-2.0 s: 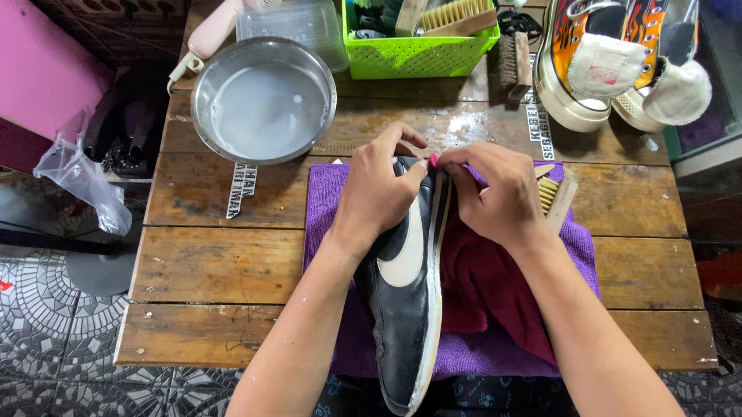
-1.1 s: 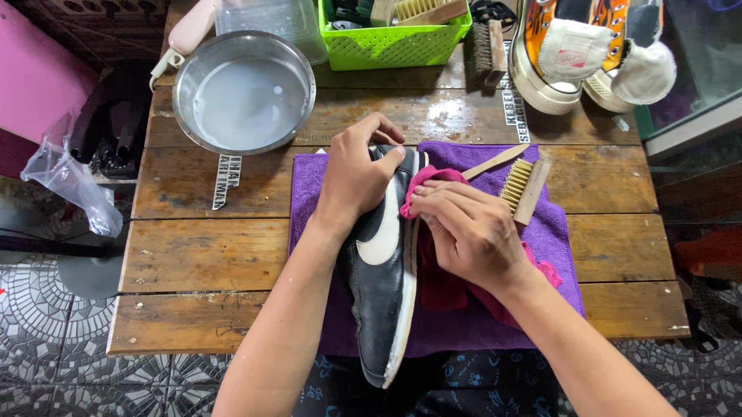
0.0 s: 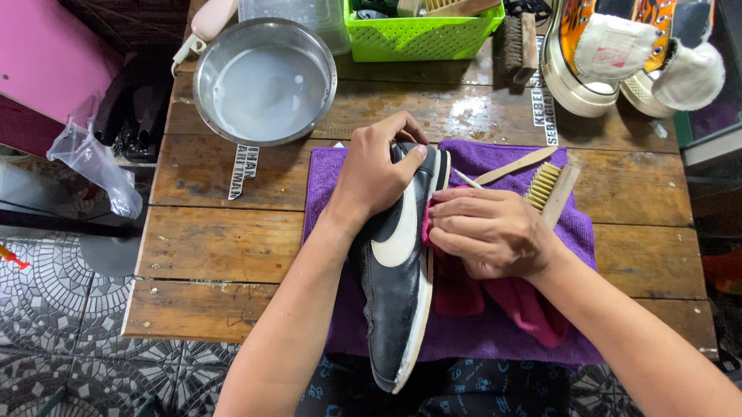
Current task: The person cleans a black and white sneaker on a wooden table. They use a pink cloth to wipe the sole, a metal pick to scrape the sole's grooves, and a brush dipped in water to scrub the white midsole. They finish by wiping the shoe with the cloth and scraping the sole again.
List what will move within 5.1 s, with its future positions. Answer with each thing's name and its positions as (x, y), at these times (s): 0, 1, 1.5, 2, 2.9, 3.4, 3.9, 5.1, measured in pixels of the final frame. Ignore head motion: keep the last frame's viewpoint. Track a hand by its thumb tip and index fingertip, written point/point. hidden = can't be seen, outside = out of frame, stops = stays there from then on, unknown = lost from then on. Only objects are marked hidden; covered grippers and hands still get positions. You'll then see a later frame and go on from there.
pink cloth: (499, 292) (494, 272) (495, 278) (494, 271) (479, 296) (510, 264) (500, 272) (462, 294)
left hand: (424, 151)/(429, 141) (422, 149)/(423, 146) (430, 148)/(417, 151) stops
right hand: (448, 235)/(429, 237) (429, 229)/(432, 233) (429, 229)/(431, 232) (436, 199)/(433, 210) (443, 213)/(430, 221) (428, 253)/(423, 267) (413, 293)/(409, 302) (450, 261)/(444, 257)

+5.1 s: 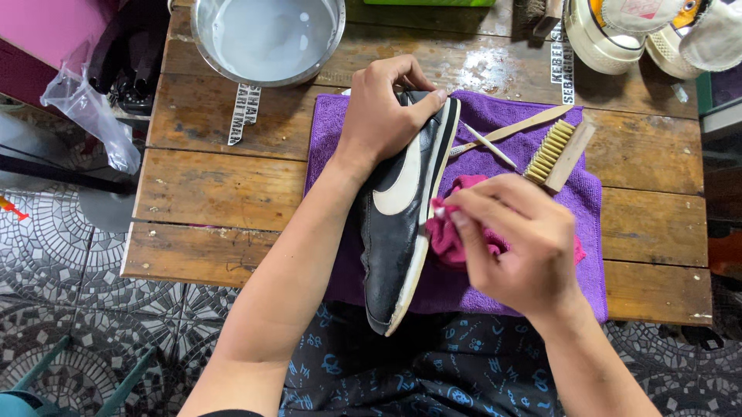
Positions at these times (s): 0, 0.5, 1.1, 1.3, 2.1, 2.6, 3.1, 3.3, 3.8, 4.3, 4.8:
black and white sneaker: (401, 208) (399, 206) (401, 205) (402, 204) (401, 206) (409, 208) (420, 111) (423, 99) stops
pink cloth: (470, 229) (496, 220) (492, 250) (486, 248) (506, 223) (503, 217) stops
thin metal pick: (489, 146) (489, 146) (489, 146) (489, 146) (489, 146) (531, 93) (589, 18) (562, 55) (496, 143) (478, 153) (466, 160)
left hand: (444, 93)/(427, 101) (442, 92)/(421, 99) (441, 91)/(424, 100) (443, 91)/(427, 99) (433, 157)/(438, 52) (427, 164)/(388, 172) (439, 64)/(401, 89) (421, 27)/(384, 73) (430, 31)/(408, 64) (435, 57)/(406, 66) (435, 56)/(406, 66)
right hand: (456, 205)/(450, 202) (403, 254)/(415, 269) (385, 362)/(391, 365) (426, 361)/(412, 356) (518, 144)/(497, 136) (467, 131)/(473, 127) outside (553, 60)/(552, 67) (459, 162)/(473, 164) (450, 166)/(471, 169) (445, 175)/(469, 176)

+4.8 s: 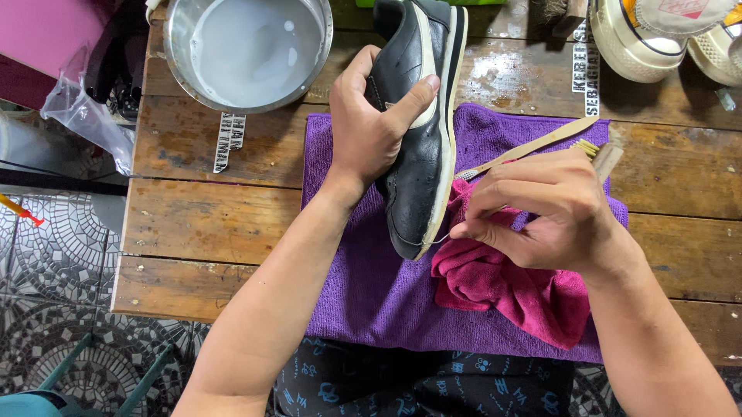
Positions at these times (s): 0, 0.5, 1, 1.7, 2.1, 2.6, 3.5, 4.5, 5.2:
thin metal pick: (464, 228) (473, 221) (465, 233) (455, 239) (459, 237) (456, 247) (443, 265) (471, 229) (469, 228)
right hand: (443, 225)/(472, 225) (446, 222)/(475, 216) (441, 236)/(471, 226) (449, 224)/(482, 214) (450, 220)/(481, 210) (443, 232)/(478, 222) (437, 232)/(442, 247) (469, 208)/(489, 213) (467, 212)/(489, 213)

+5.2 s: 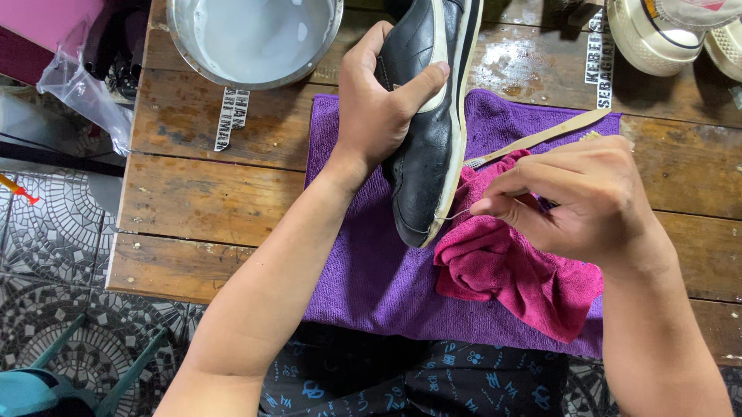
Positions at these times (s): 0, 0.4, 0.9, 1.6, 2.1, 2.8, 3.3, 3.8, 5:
black and white sneaker: (430, 116) (430, 116) (428, 115) (428, 117) (428, 116) (428, 115) (427, 116) (427, 115) (472, 163)
thin metal pick: (482, 205) (485, 197) (485, 203) (486, 198) (482, 197) (480, 199) (488, 197) (483, 201) (559, 126)
left hand: (444, 65)/(410, 71) (443, 67)/(407, 72) (442, 67)/(407, 71) (443, 65)/(406, 72) (444, 67)/(407, 73) (443, 65)/(412, 68) (442, 65)/(409, 70) (443, 65)/(406, 72) (518, 92)/(451, 94)
right hand: (474, 197)/(496, 199) (479, 186)/(500, 190) (476, 197)/(495, 199) (476, 188)/(497, 194) (473, 188)/(492, 194) (474, 187)/(534, 210) (468, 190)/(501, 196) (471, 193)/(501, 190) (594, 117)/(617, 114)

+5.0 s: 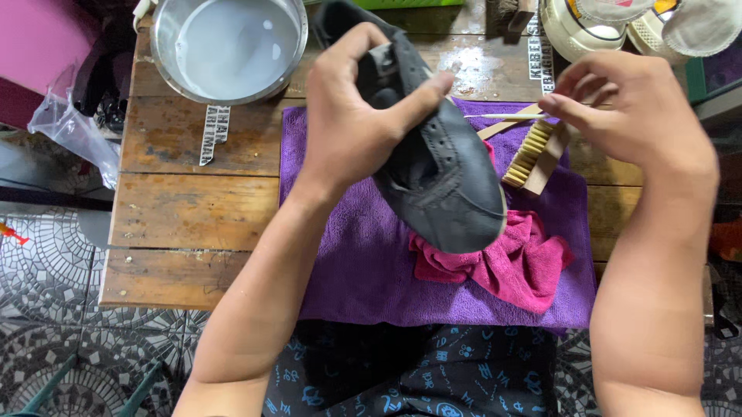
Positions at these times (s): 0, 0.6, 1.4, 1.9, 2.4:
black and white sneaker: (423, 141) (379, 184) (358, 194) (345, 186) (349, 185)
thin metal pick: (512, 116) (498, 124) hidden hidden hidden
wooden brush with yellow bristles: (537, 156) (553, 149) (390, 52) (239, 27) (245, 31)
left hand: (452, 76)/(398, 84) (389, 113)/(315, 115) (362, 177)/(324, 129) (355, 177)/(316, 133) (357, 176)/(319, 130)
right hand: (541, 104)/(561, 100) (541, 194)/(535, 100) (405, 113)/(385, 7) (271, 73)/outside (280, 74)/(238, 9)

